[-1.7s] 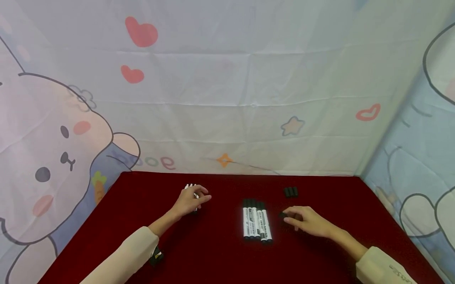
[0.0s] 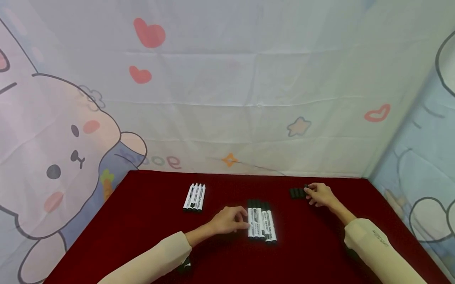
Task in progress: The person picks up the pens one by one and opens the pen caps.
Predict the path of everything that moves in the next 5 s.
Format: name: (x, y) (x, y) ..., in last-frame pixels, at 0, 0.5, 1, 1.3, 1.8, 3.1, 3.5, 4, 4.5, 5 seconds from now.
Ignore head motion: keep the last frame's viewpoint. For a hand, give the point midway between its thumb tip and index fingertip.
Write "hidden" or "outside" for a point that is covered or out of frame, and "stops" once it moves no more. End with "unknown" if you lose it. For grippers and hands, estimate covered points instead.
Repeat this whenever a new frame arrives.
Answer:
white marker pen: (251, 222) (251, 222) (251, 222) (251, 221) (249, 221) (231, 218) (232, 214) (241, 217) (246, 218) (248, 226)
black pen cap: (250, 204) (250, 204) (250, 204) (251, 203) (249, 203) (247, 211) (252, 216) (264, 222) (267, 222) (268, 225)
left hand: (245, 216) (246, 217) (248, 216) (248, 216) (247, 216) (230, 216) (230, 210) (238, 212) (243, 214) (246, 222)
right hand: (300, 186) (300, 187) (300, 188) (299, 188) (299, 188) (278, 208) (274, 209) (266, 212) (264, 219) (264, 221)

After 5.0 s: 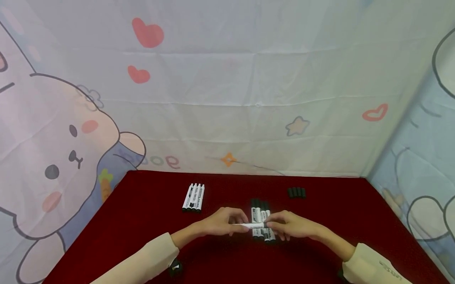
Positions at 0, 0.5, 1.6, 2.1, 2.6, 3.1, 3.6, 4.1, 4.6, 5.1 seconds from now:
white marker pen: (247, 226) (247, 223) hidden (229, 219) (232, 219) (229, 220) (223, 215) (218, 212) (208, 207) (197, 198)
black pen cap: (267, 225) (265, 225) (282, 218) (291, 219) (286, 220) (284, 222) (284, 225) (286, 226) stops
right hand: (263, 221) (261, 223) (275, 217) (285, 215) (281, 216) (279, 219) (280, 221) (282, 223) stops

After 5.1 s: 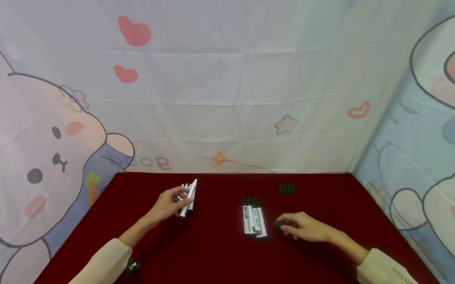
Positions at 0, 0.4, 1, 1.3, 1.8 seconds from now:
white marker pen: (188, 198) (186, 194) (179, 189) (175, 189) (174, 193)
left hand: (193, 194) (190, 190) (183, 184) (180, 183) (178, 188)

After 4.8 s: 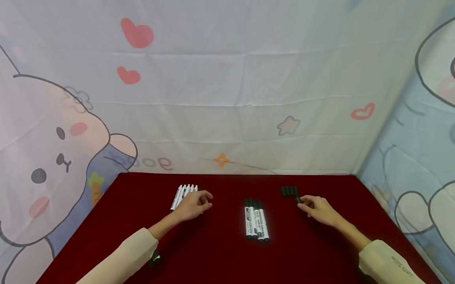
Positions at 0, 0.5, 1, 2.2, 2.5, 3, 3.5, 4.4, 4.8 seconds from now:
black pen cap: (299, 200) (301, 191) stops
white marker pen: (248, 221) (248, 221) (248, 221) (247, 221) (242, 222) (234, 224) (226, 227) (226, 217) (236, 221)
black pen cap: (247, 202) (247, 202) (247, 202) (248, 202) (246, 204) (245, 208) (242, 215) (247, 217) (258, 224)
left hand: (212, 198) (226, 208) (239, 213) (246, 214) (242, 214) (235, 219) (227, 222) (226, 213) (236, 216)
right hand: (292, 199) (295, 190) (294, 186) (294, 186) (295, 186) (299, 187) (291, 195) (271, 210) (258, 218)

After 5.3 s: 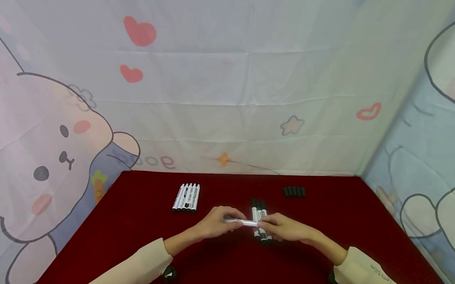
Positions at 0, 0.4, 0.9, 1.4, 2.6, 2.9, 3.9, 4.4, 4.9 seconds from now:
white marker pen: (242, 222) (242, 223) (241, 223) hidden (223, 228) (219, 222) (202, 203) (189, 198) (181, 194)
black pen cap: (260, 225) (259, 225) (257, 224) hidden (274, 228) (275, 229) stops

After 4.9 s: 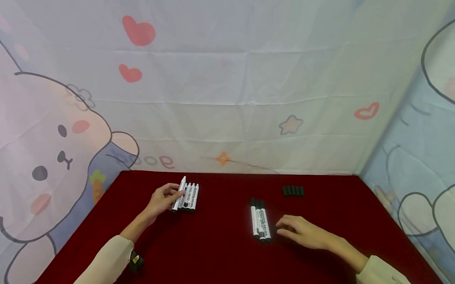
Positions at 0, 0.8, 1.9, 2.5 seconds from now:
white marker pen: (180, 194) (169, 193) (172, 196) (172, 197)

